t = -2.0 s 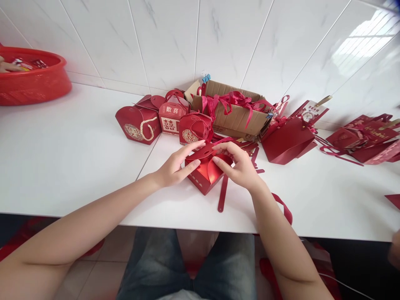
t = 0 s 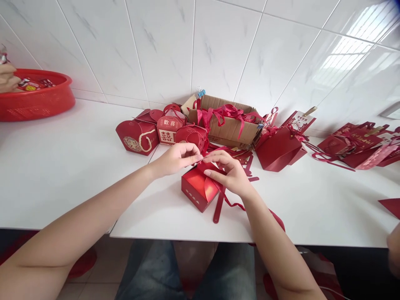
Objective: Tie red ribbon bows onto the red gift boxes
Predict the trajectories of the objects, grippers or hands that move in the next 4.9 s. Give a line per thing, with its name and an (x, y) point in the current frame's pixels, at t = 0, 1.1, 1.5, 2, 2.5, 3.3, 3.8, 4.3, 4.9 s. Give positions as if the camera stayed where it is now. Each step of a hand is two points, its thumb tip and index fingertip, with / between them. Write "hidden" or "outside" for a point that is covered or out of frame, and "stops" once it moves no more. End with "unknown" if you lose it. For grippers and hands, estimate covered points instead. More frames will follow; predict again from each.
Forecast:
red gift box with petal-fold top: (201, 187) (203, 181) (198, 182) (201, 180) (201, 180) (203, 185) (202, 194) (191, 203) (185, 212)
red satin ribbon: (220, 185) (212, 170) (210, 155) (197, 170) (198, 165) (200, 164) (210, 144) (208, 120) (206, 112)
left hand: (206, 155)/(198, 160) (213, 138)/(203, 144) (234, 101)/(228, 106) (188, 190)/(179, 182) (160, 183)/(156, 188) (109, 116)/(104, 117) (213, 49)/(211, 49) (222, 44)/(214, 53) (228, 29)/(217, 41)
right hand: (206, 170)/(203, 160) (212, 175)/(206, 166) (206, 179)/(205, 173) (231, 151)/(229, 171) (234, 146)/(232, 151) (275, 126)/(270, 127) (262, 88)/(252, 105) (241, 50)/(232, 72) (228, 36)/(214, 49)

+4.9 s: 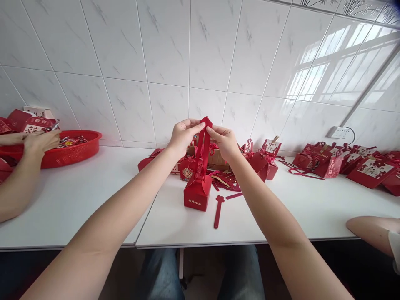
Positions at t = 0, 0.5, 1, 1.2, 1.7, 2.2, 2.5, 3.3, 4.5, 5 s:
red satin ribbon: (202, 151) (204, 151) (206, 151) (207, 151) (209, 154) (210, 154) (209, 151) (208, 151) (208, 151) (208, 157)
left hand: (207, 124)/(204, 125) (208, 125)/(204, 126) (206, 152)/(198, 153) (209, 181)/(196, 175) (205, 184)/(199, 187) (209, 185)/(202, 188) (207, 148)/(200, 149) (210, 126)/(205, 122) (211, 134)/(209, 120) (205, 151)/(211, 137)
right hand: (207, 127)/(203, 128) (209, 127)/(205, 127) (209, 125)/(206, 128) (210, 125)/(207, 128) (213, 129)/(211, 131) (213, 130)/(212, 134) (211, 130)/(210, 134) (211, 129)/(208, 131) (213, 124)/(210, 131) (212, 138)/(215, 143)

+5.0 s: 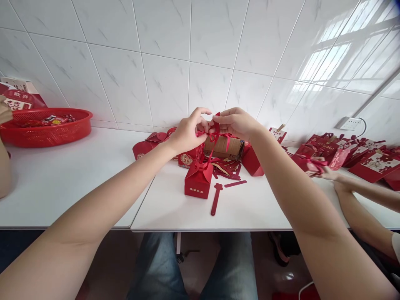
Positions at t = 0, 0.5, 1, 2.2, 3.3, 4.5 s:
red satin ribbon: (207, 142) (207, 141) (205, 141) (201, 168) stops
left hand: (204, 135)/(211, 118) (214, 113)/(213, 120) (186, 125)/(185, 130) (199, 173)/(201, 167) (194, 170)/(191, 173) (197, 163)/(196, 165)
right hand: (212, 119)/(215, 125) (213, 124)/(210, 133) (230, 144)/(225, 148) (204, 180)/(204, 162) (214, 172)/(217, 176) (209, 166)/(204, 162)

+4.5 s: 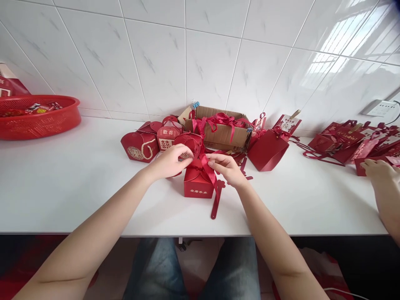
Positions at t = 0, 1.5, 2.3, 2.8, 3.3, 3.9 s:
red gift box with petal-fold top: (199, 180) (201, 180) (203, 180) (201, 181) (205, 185) (204, 184)
left hand: (194, 158)/(193, 160) (210, 155)/(205, 158) (202, 159)/(198, 160) (197, 167)/(192, 169) (199, 166)/(203, 167) (202, 154)/(197, 155)
right hand: (208, 163)/(203, 157) (202, 165)/(205, 166) (205, 164)/(206, 167) (208, 171)/(209, 172) (205, 166)/(202, 168) (203, 163)/(203, 173)

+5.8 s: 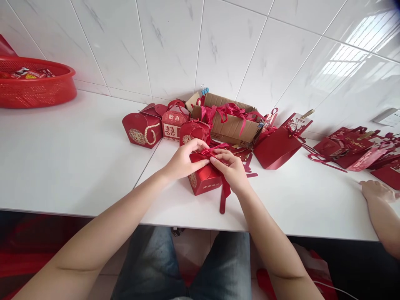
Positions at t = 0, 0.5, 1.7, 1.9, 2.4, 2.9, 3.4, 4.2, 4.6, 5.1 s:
red satin ribbon: (208, 157) (210, 158) (207, 157) (208, 158) (207, 159) (206, 161) (202, 164) (204, 162) (204, 159) (204, 157)
left hand: (209, 161)/(209, 150) (205, 158)/(202, 158) (200, 158)/(202, 158) (202, 157)/(204, 158) (204, 156)/(205, 155) (202, 157)/(203, 154) (200, 156)/(202, 152) (206, 154)/(201, 159) (204, 152)/(199, 157) (202, 150)/(197, 155)
right hand: (210, 158)/(210, 160) (211, 157)/(207, 161) (222, 164)/(216, 162) (222, 167)/(223, 171) (213, 158)/(208, 152) (223, 162)/(205, 162) (217, 167)/(203, 170) (222, 164)/(204, 161) (221, 166)/(204, 159) (221, 162)/(208, 157)

